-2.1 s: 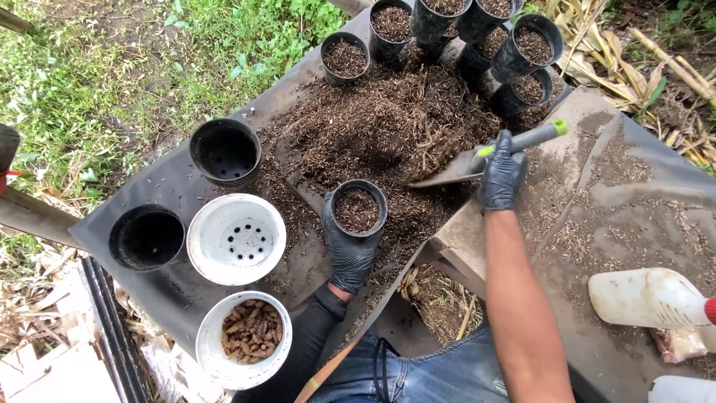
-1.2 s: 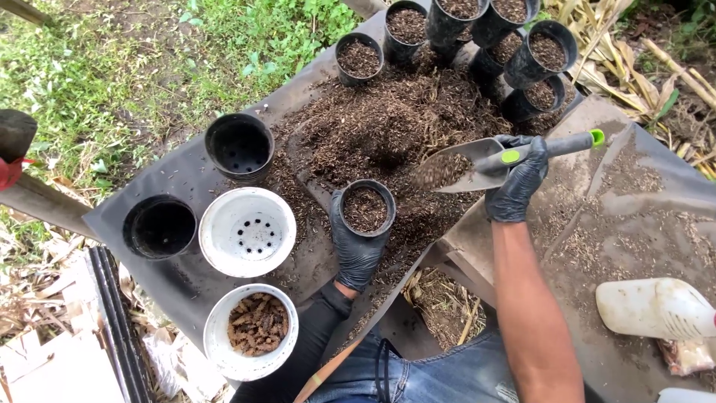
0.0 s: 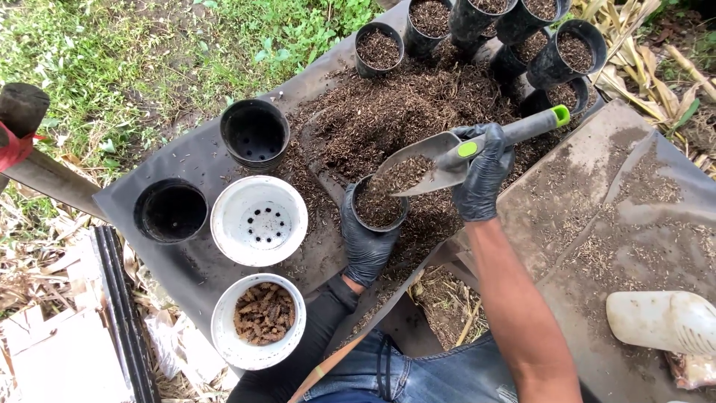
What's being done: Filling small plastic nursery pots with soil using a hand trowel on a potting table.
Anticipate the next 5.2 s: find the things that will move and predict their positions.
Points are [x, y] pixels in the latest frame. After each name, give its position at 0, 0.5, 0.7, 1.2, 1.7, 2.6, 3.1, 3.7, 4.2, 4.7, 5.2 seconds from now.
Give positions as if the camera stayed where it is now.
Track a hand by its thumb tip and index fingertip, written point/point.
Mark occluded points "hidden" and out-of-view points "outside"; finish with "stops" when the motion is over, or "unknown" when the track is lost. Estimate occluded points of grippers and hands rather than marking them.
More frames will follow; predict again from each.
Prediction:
gray hand trowel with green accents: [464, 152] [478, 151] [487, 152] [488, 164] [461, 160] [494, 156] [471, 160] [477, 156] [487, 156] [491, 170] [494, 172]
right hand: [490, 127]/[480, 131] [500, 124]/[489, 130] [517, 125]/[503, 133] [514, 136]/[502, 143] [489, 132]/[481, 138] [530, 130]/[523, 131] [502, 131]/[494, 137] [508, 128]/[499, 133] [510, 123]/[511, 129] [522, 147]/[515, 151] [527, 147]/[505, 155]

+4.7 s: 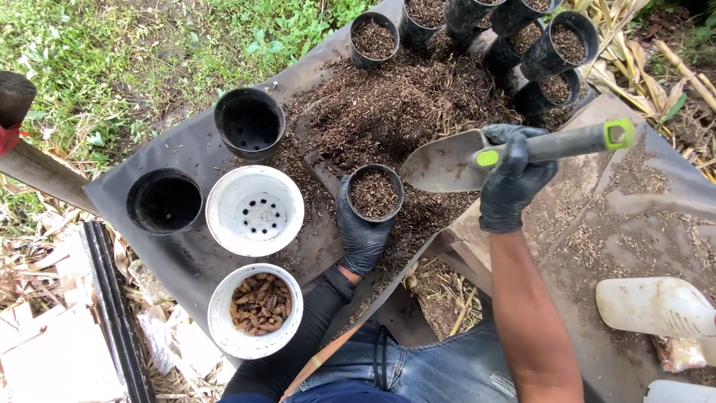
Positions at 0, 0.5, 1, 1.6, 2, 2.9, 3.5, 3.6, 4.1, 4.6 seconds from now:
gray hand trowel with green accents: [487, 159] [489, 162] [500, 160] [497, 159] [497, 159] [498, 159] [507, 157] [504, 149] [481, 155] [483, 158]
left hand: [396, 204]/[357, 179] [399, 211]/[353, 180] [372, 183]/[376, 173] [375, 179]/[374, 176] [365, 175]/[365, 176] [357, 178]/[353, 158] [409, 214]/[365, 163] [407, 207]/[356, 164] [408, 196]/[345, 169] [390, 214]/[335, 178]
right hand: [517, 135]/[511, 140] [522, 137]/[500, 146] [532, 139]/[514, 150] [529, 139]/[511, 149] [528, 137]/[510, 146] [530, 137]/[511, 148] [544, 137]/[520, 144] [539, 132]/[520, 141] [511, 133]/[499, 141] [515, 130]/[502, 142]

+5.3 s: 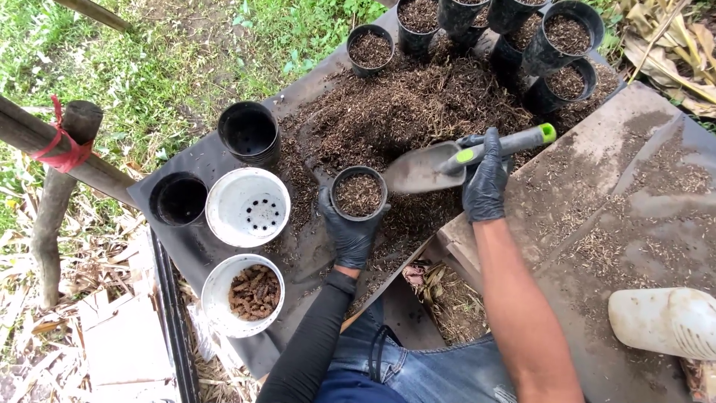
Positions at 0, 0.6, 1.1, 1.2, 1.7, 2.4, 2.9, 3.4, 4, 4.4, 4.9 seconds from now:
gray hand trowel with green accents: [463, 159] [464, 157] [465, 160] [466, 159] [481, 159] [495, 135] [485, 153] [488, 154] [437, 163] [458, 152] [525, 156]
left hand: [386, 202]/[328, 182] [385, 212]/[325, 184] [383, 214]/[352, 186] [381, 214]/[350, 186] [381, 220]/[336, 191] [378, 215]/[337, 191] [378, 216]/[338, 193] stops
right hand: [494, 125]/[480, 140] [498, 125]/[481, 141] [499, 128]/[490, 142] [501, 126]/[489, 142] [507, 129]/[499, 131] [523, 125]/[527, 120] [481, 132]/[500, 126] [511, 143]/[514, 127] [464, 152]/[479, 130] [478, 139]/[509, 110] [553, 140]/[555, 132]

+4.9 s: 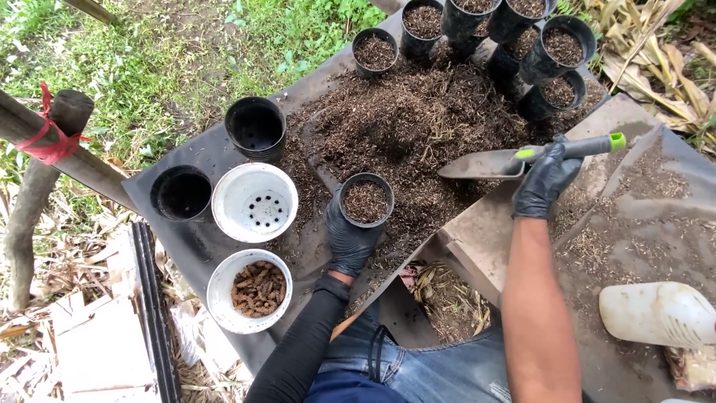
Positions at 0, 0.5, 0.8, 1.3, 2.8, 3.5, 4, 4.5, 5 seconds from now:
right hand: [548, 142]/[549, 135] [550, 153]/[548, 139] [549, 153]/[541, 148] [555, 149]/[553, 139] [554, 146]/[549, 140] [560, 143]/[548, 138] [566, 145]/[547, 138] [568, 142]/[543, 136] [565, 140]/[532, 138]

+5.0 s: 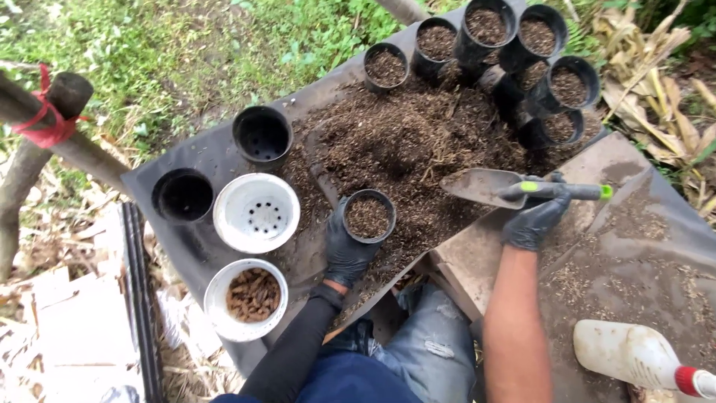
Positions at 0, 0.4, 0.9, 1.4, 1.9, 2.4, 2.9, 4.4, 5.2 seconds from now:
gray hand trowel with green accents: [526, 189] [506, 196] [457, 198] [487, 201] [484, 223] [492, 232] [492, 239] [477, 238] [500, 220]
right hand: [565, 188]/[535, 179] [541, 195]/[542, 177] [487, 187]/[497, 170] [521, 198]/[542, 181] [496, 221]/[517, 217] [526, 230]/[541, 229] [531, 243]/[546, 229] [506, 247]/[535, 237] [507, 217]/[535, 219]

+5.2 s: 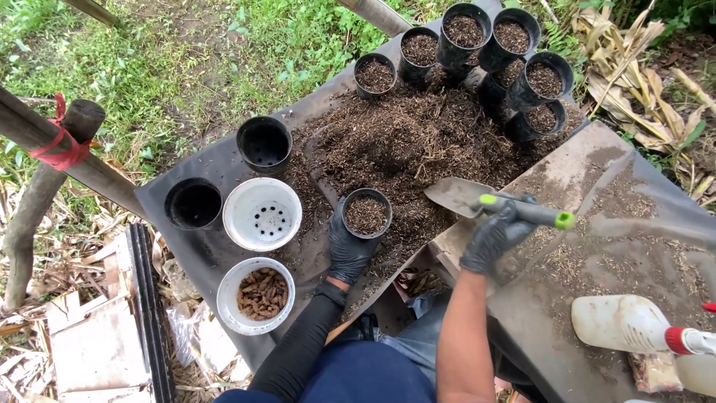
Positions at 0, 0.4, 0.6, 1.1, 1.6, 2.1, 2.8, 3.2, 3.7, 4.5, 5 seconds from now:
gray hand trowel with green accents: [488, 203] [489, 211] [491, 217] [465, 214] [445, 206] [461, 208] [465, 211] [513, 212] [481, 206] [498, 209] [486, 212]
right hand: [494, 198]/[520, 198] [519, 211]/[535, 204] [523, 218]/[538, 209] [497, 211]/[508, 201] [479, 202]/[500, 194] [492, 203]/[513, 194] [496, 210]/[524, 204] [529, 216]/[552, 215] [506, 207]/[519, 203] [527, 212]/[541, 210] [511, 212]/[529, 206]

